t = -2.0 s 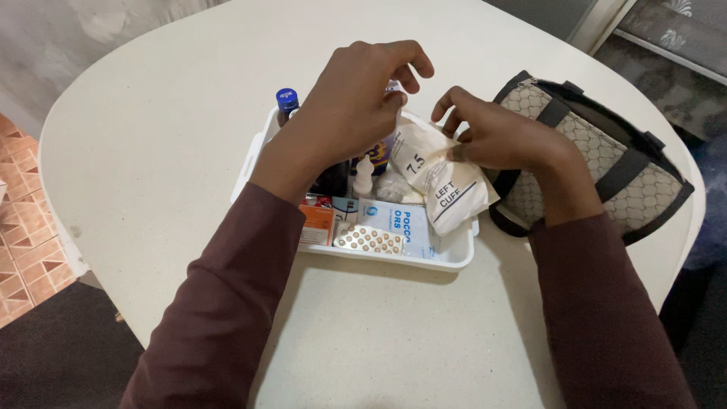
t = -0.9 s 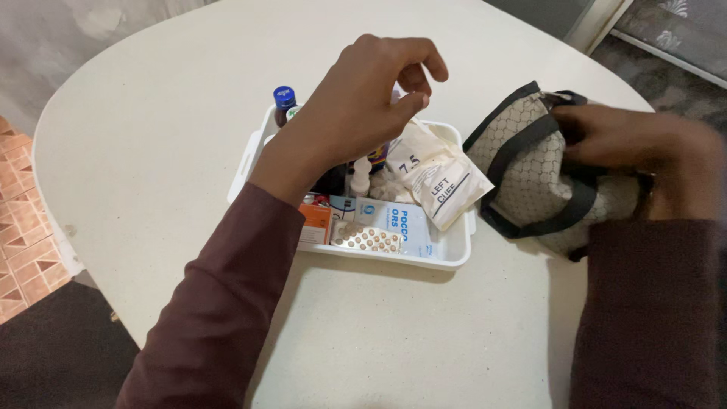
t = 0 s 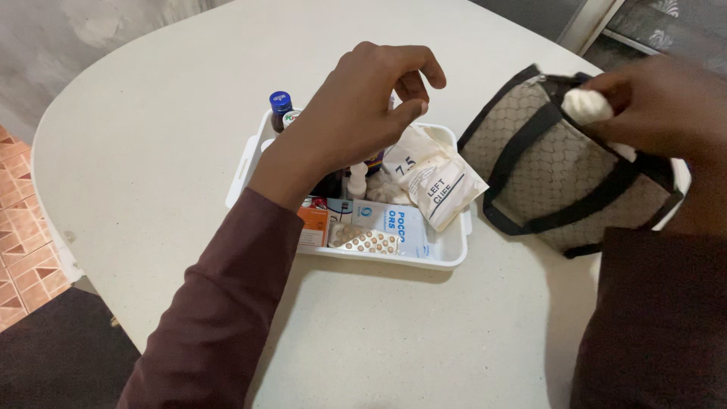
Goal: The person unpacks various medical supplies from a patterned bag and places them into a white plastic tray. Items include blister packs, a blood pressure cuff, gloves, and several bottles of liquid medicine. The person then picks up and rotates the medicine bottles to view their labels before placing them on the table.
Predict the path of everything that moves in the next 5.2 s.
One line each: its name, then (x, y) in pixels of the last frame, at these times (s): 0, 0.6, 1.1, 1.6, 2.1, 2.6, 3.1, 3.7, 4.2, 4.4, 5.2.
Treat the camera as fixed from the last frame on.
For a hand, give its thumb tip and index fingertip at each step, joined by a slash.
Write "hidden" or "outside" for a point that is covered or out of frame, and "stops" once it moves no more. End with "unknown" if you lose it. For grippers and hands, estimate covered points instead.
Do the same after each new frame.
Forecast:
patterned beige bag with black handles: (568, 168) (568, 168) (568, 168) (568, 168) (546, 165) (535, 166) (543, 176) (548, 178) (542, 177) (550, 181) (553, 179)
bundle of white latex gloves: (588, 109) (571, 82) (486, 134) (449, 152) (436, 162) (426, 136) stops
left hand: (425, 104)/(435, 86) (477, 134)/(477, 45) (444, 136)/(462, 97) (422, 157)/(440, 119) (403, 158)/(438, 125) (417, 127)/(446, 108) (442, 115)/(460, 97) (421, 163)/(435, 149) (429, 178)/(442, 166) (427, 180)/(438, 169) (426, 182)/(437, 172)
right hand: (583, 128)/(573, 90) (566, 94)/(557, 11) (507, 137)/(477, 53) (607, 116)/(593, 111) (553, 150)/(540, 126) (533, 160)/(534, 141) (529, 182)/(526, 163) (538, 187)/(535, 163) (546, 187)/(537, 161) (568, 160)/(556, 123) (585, 140)/(582, 106)

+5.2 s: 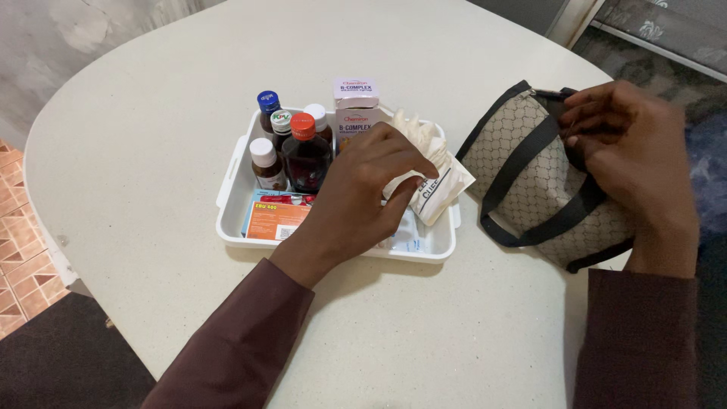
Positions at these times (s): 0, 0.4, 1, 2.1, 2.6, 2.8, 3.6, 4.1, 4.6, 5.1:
patterned beige bag with black handles: (545, 180) (544, 179) (594, 197) (560, 182) (562, 200) (562, 203) (559, 199) (581, 220) (608, 228) (608, 228)
blister pack of red pills: hidden hidden hidden hidden hidden hidden hidden (615, 218) (499, 194) (423, 203)
left hand: (420, 185)/(430, 175) (420, 185)/(430, 177) (481, 236)/(526, 182) (508, 290)/(541, 264) (515, 310)/(537, 298) (517, 313)/(541, 304) (504, 306)/(531, 297) (500, 273)/(545, 253) (477, 189)/(467, 162) (432, 202)/(429, 179)
right hand: (576, 141)/(573, 107) (561, 146)/(552, 117) (528, 230)/(507, 206) (603, 235)/(590, 205) (589, 249)/(585, 237) (587, 253)/(589, 247) (580, 247)/(572, 242) (589, 247)/(553, 197) (471, 239)/(491, 140) (400, 244)/(405, 151)

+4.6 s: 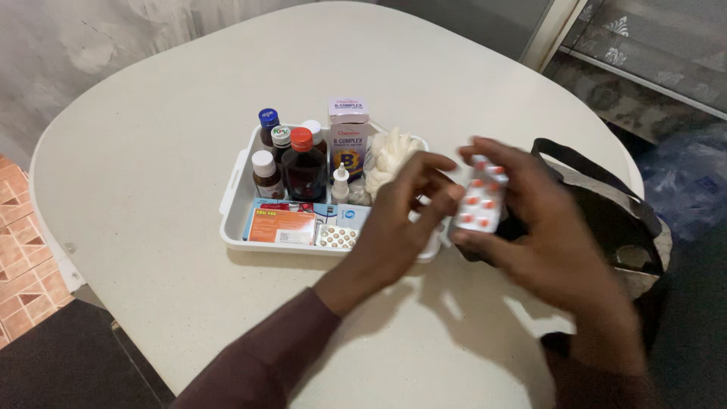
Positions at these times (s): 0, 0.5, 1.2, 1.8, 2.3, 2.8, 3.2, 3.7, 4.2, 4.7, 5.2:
patterned beige bag with black handles: (591, 222) (591, 222) (591, 222) (525, 195) (563, 193) (546, 204) (552, 209) (561, 219) (561, 218) (557, 214) (554, 204)
blister pack of red pills: (482, 198) (414, 207) (377, 191) (364, 222) (367, 241) (359, 240) (352, 239) stops
left hand: (462, 193)/(454, 170) (423, 207)/(420, 186) (378, 196)/(380, 185) (357, 222)/(375, 210) (358, 231)/(356, 230) (418, 239)/(430, 214) (476, 255)/(514, 234) (511, 281)/(523, 266) (495, 278)/(528, 251) (489, 277)/(520, 253) (473, 254)/(512, 220)
right hand: (459, 240)/(474, 150) (394, 246)/(398, 160) (405, 228)/(406, 155) (581, 167)/(579, 152) (609, 178)/(633, 156) (576, 201)/(589, 186) (566, 249)/(559, 254) (572, 259)/(571, 263) (559, 258)/(556, 255) (550, 261)/(545, 251) (560, 249)/(547, 230)

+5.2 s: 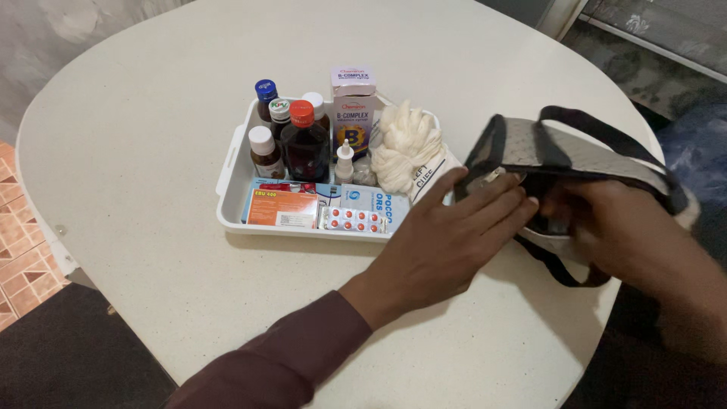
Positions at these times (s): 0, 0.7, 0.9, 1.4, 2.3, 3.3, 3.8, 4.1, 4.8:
patterned beige bag with black handles: (574, 182) (559, 207) (555, 217) (589, 186) (589, 186) (589, 186) (589, 186) (575, 197) (573, 222)
blister pack of yellow pills: (553, 223) (553, 204) (545, 192) (442, 164) (353, 167) (343, 195) stops
small foil pill pack with red print: hidden hidden (577, 217) (515, 203) (458, 203) (360, 205) stops
left hand: (483, 235)/(527, 199) (513, 260)/(535, 186) (522, 248)/(518, 183) (426, 159)/(435, 166) (344, 159)/(353, 150) (347, 161)/(340, 159) (351, 169)/(346, 165) (350, 167)/(348, 165) (371, 173)/(367, 171)
right hand: (574, 231)/(561, 211) (579, 190)/(567, 182) (573, 189)/(560, 172) (518, 177)/(510, 150) (470, 205)/(454, 163) (367, 187)/(347, 171) (477, 160)/(451, 146) (620, 168)/(621, 176) (595, 271)/(607, 272)

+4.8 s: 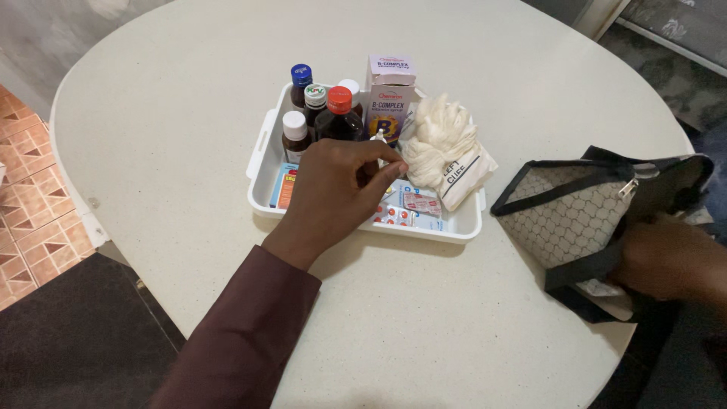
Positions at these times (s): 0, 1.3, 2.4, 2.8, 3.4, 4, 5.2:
patterned beige bag with black handles: (596, 227) (565, 182) (608, 169) (602, 151) (626, 162) stops
dark Gestid bottle with red cap: (340, 122) (340, 122) (340, 122) (340, 122) (340, 122) (340, 122) (495, 166)
left hand: (404, 167)/(400, 165) (449, 264)/(456, 229) (423, 230)/(414, 212) (447, 234)/(435, 219) (442, 228)/(441, 216) (356, 133)/(357, 124) (466, 119)/(478, 102)
right hand: (616, 277)/(627, 279) (557, 179)/(552, 168) (639, 174)/(634, 117) (622, 154)/(636, 116) (449, 88)/(458, 46) (389, 75)/(388, 44) (528, 183)/(456, 178)

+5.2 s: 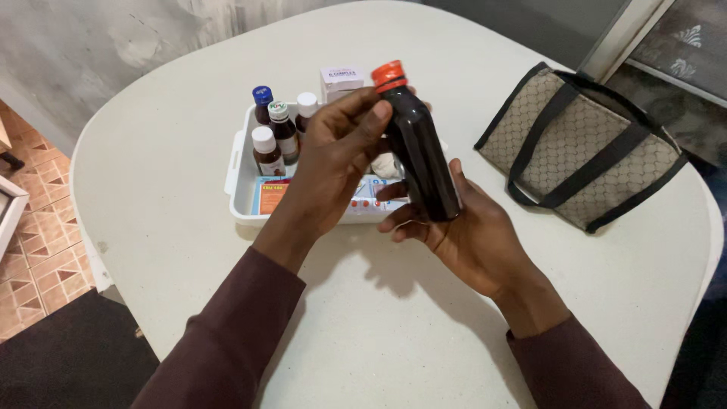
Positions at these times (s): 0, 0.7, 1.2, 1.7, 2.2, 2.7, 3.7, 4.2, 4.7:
left hand: (386, 106)/(405, 95) (376, 137)/(427, 139) (380, 140)/(427, 144) (382, 139)/(429, 145) (381, 141)/(428, 147) (388, 145)/(425, 145) (395, 143)/(405, 128) (396, 143)/(411, 141) (396, 143)/(412, 142)
right hand: (458, 162)/(400, 165) (438, 195)/(417, 164) (452, 187)/(430, 164) (453, 187)/(431, 163) (452, 189)/(431, 165) (453, 188)/(428, 165) (453, 181)/(409, 166) (463, 174)/(396, 172) (463, 175)/(395, 173)

